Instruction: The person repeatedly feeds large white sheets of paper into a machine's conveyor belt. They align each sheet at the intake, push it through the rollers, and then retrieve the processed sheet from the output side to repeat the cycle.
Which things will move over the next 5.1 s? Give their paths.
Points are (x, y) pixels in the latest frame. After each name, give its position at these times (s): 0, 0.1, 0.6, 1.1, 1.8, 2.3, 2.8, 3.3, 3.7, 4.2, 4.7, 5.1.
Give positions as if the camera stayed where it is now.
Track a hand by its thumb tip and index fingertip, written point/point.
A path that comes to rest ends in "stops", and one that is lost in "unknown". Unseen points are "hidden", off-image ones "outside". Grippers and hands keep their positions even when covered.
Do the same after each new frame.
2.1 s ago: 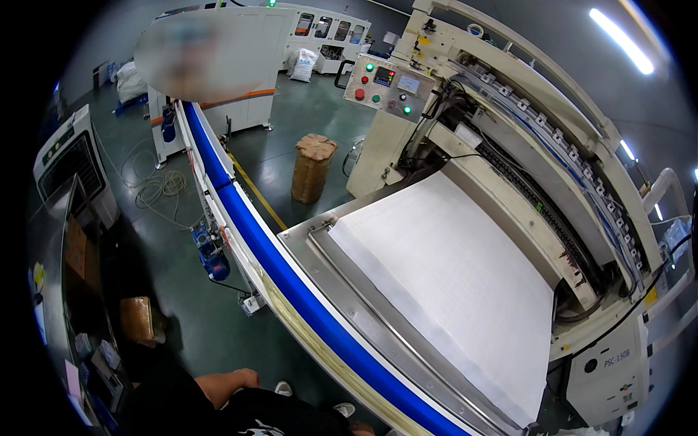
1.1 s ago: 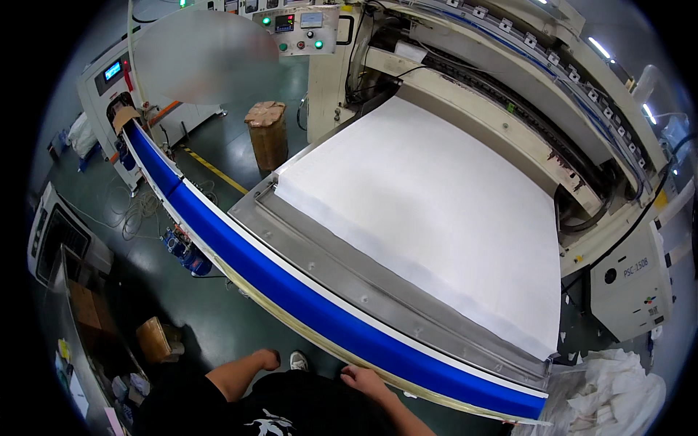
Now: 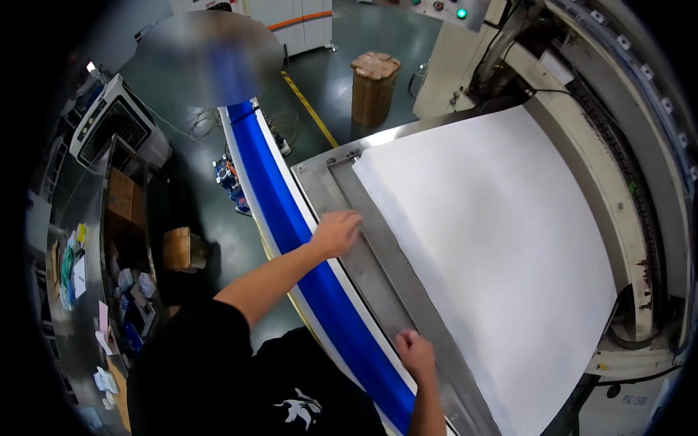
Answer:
long stack of folded white paper: hidden hidden hidden hidden (406, 246) (414, 270) (418, 309) (414, 345) (419, 337) (395, 356) (358, 377) (349, 356)
left hand: (354, 232)/(359, 218) (367, 227)/(372, 214) (371, 232)/(379, 218) (370, 233)/(379, 215) (367, 175)/(376, 163) (354, 181)/(360, 172) (356, 175)/(365, 174) (332, 141)/(336, 141) (352, 154)/(354, 156) (307, 149)/(313, 152) (258, 202)/(258, 201) (278, 172)/(277, 167)
right hand: (400, 337)/(402, 336) (402, 319)/(404, 318) (398, 182)/(400, 183) (394, 171)/(396, 175) (397, 172)/(400, 174) (395, 206)/(398, 207) (503, 393)/(494, 400) outside outside outside outside outside

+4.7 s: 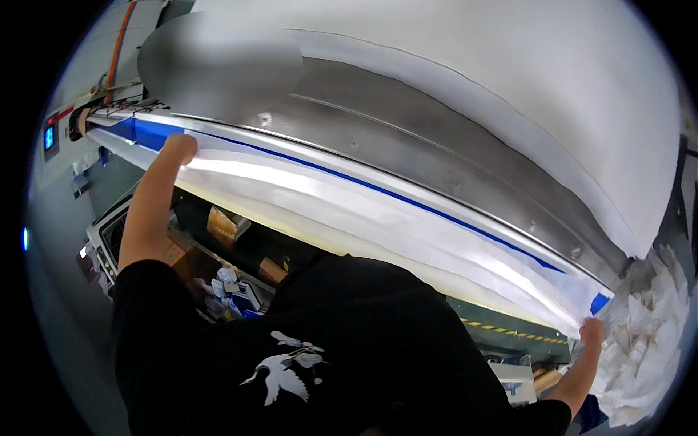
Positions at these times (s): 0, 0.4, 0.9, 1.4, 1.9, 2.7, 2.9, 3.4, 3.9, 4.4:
long stack of folded white paper: (387, 220) (354, 205) (112, 133) (112, 133) (112, 133) (112, 133) (112, 133) hidden hidden hidden
long stack of folded white paper: hidden hidden hidden hidden hidden (369, 38) (399, 69) (421, 99) (442, 141) (422, 113)
left hand: (183, 157)/(184, 155) (174, 124)/(171, 122) (201, 109)/(198, 99) (239, 68)/(235, 57) (247, 73)/(238, 58) (215, 45)/(210, 29) (214, 56)/(211, 43) (203, 51)/(212, 43) (186, 52)/(190, 51) (171, 53)/(180, 46)
right hand: (586, 326)/(587, 325) (575, 328)/(578, 328) (564, 308)/(567, 303) (429, 100)/(435, 100) (221, 15)/(230, 12) (226, 11)/(236, 7) (234, 35)/(248, 27) (600, 181)/(596, 189) (624, 252)/(628, 247) (644, 272)/(645, 263)

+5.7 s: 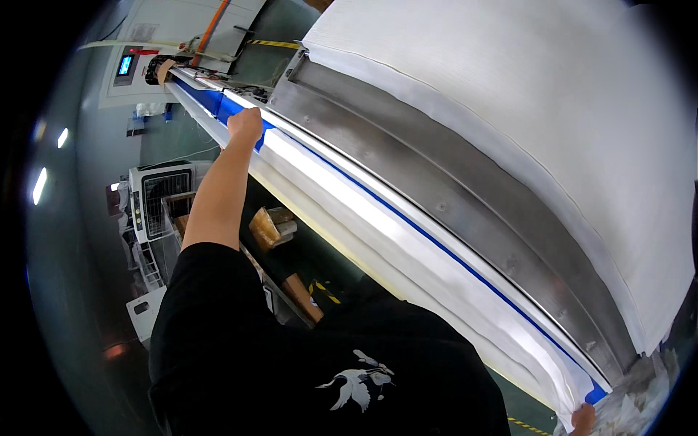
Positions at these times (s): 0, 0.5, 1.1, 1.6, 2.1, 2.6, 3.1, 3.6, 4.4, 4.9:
long stack of folded white paper: (398, 245) (437, 277) (196, 89) (196, 89) (196, 89) (196, 89) (196, 89) hidden hidden hidden
long stack of folded white paper: hidden hidden hidden hidden hidden (388, 74) (422, 103) (532, 183) (541, 186) (467, 257)
left hand: (254, 119)/(254, 118) (288, 126)/(290, 123) (345, 98)/(338, 87) (353, 99)/(349, 84) (352, 101)/(347, 81) (328, 61)/(326, 46) (314, 78)/(316, 61) (302, 62)/(309, 61) (303, 52)/(314, 49) (246, 122)/(260, 118)
right hand: (581, 411)/(579, 410) (569, 397)/(580, 387) (575, 334)/(577, 335) (369, 53)/(378, 55) (352, 35)/(359, 36) (354, 33)/(362, 33) (431, 96)/(450, 107) (646, 304)/(639, 311) (645, 373)/(650, 361) (614, 412)/(617, 402)

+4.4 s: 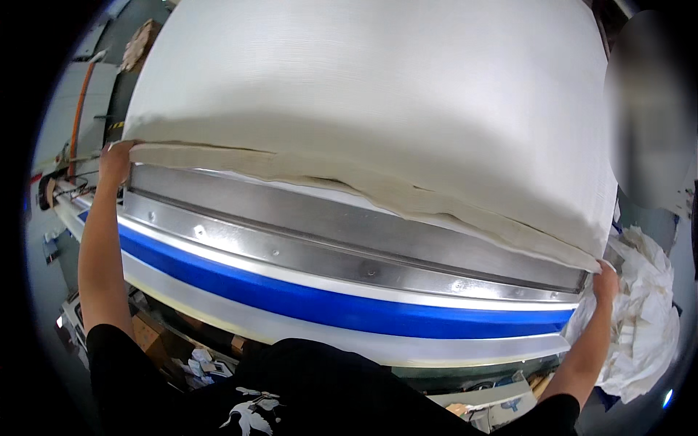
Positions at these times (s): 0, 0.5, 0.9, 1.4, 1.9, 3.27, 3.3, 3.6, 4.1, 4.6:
long stack of folded white paper: (354, 187) (321, 280) (316, 297) (290, 280) (367, 306) (320, 311) (316, 310) (271, 303) (206, 296) (185, 289)
left hand: (124, 153)/(132, 143) (111, 242)/(119, 231) (141, 264)/(143, 260) (118, 221)/(118, 219) (146, 226)/(147, 216) (333, 311)/(341, 307) (333, 310)/(341, 307) (354, 326)/(363, 320) (362, 346)/(370, 331) (345, 345)/(354, 336)
right hand: (599, 272)/(599, 259) (587, 318)/(585, 308) (558, 335)/(558, 334) (552, 332)/(554, 333) (558, 336)/(564, 331) (491, 310)/(498, 305) (486, 309)/(493, 305) (438, 328)/(449, 320) (377, 348)/(384, 333) (338, 272)/(309, 288)

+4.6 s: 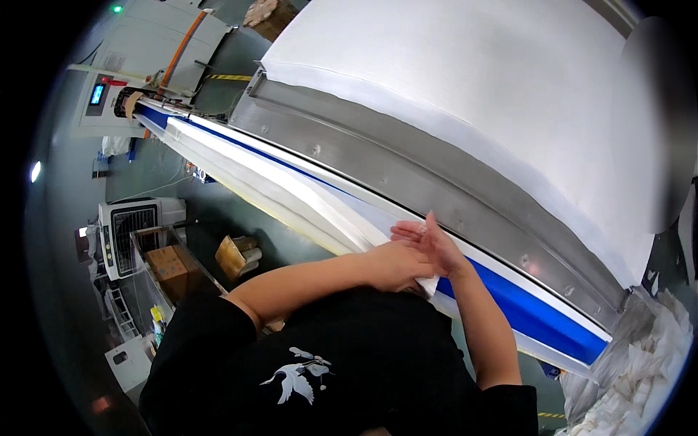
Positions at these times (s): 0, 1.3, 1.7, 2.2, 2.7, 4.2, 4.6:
long stack of folded white paper: (278, 187) (194, 139) (194, 139) (194, 139) (194, 139) hidden hidden
long stack of folded white paper: hidden hidden hidden hidden (330, 84) (476, 156) (444, 145)
left hand: (414, 284)/(426, 277) (325, 127)/(322, 115) (310, 111)/(303, 98) (306, 110)/(300, 96) (282, 78)/(281, 66) (260, 78)/(264, 78) (224, 86)/(234, 83)
right hand: (431, 212)/(397, 226) (397, 159)/(403, 163) (309, 61)/(316, 62) (300, 54)/(307, 54) (298, 53)/(305, 54) (627, 298)/(630, 289) (644, 332)/(646, 320)

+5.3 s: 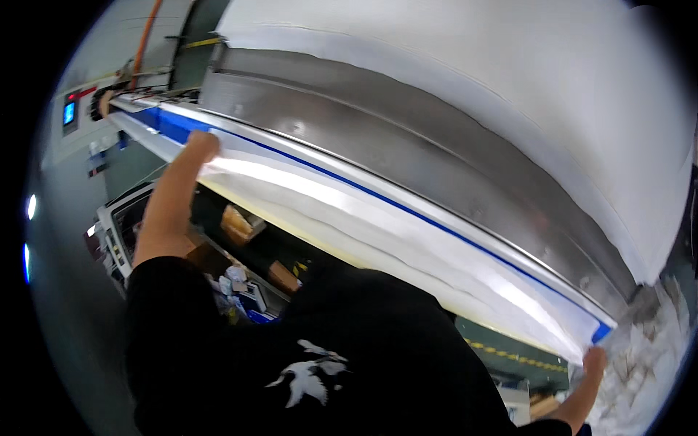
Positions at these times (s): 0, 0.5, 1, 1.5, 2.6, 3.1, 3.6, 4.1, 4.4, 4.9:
long stack of folded white paper: (382, 223) (381, 221) (133, 106) (133, 106) (133, 106) (133, 106) hidden hidden hidden hidden
long stack of folded white paper: hidden hidden hidden hidden (315, 32) (399, 65) (510, 131) (510, 139) (507, 106) (412, 220)
left hand: (208, 155)/(209, 151) (206, 117)/(208, 107) (235, 111)/(237, 102) (283, 65)/(278, 53) (258, 34)/(253, 13) (238, 54)/(243, 34) (221, 41)/(225, 38) (219, 46)/(224, 41) (205, 38)/(215, 32) (187, 141)/(193, 137)
right hand: (589, 354)/(589, 355) (572, 356)/(577, 352) (557, 326)/(566, 322) (479, 152)/(486, 152) (272, 4)/(280, 2) (451, 77)/(466, 84) (642, 244)/(634, 253) (637, 293)/(642, 284) (651, 320)/(654, 310) (606, 356)/(608, 347)

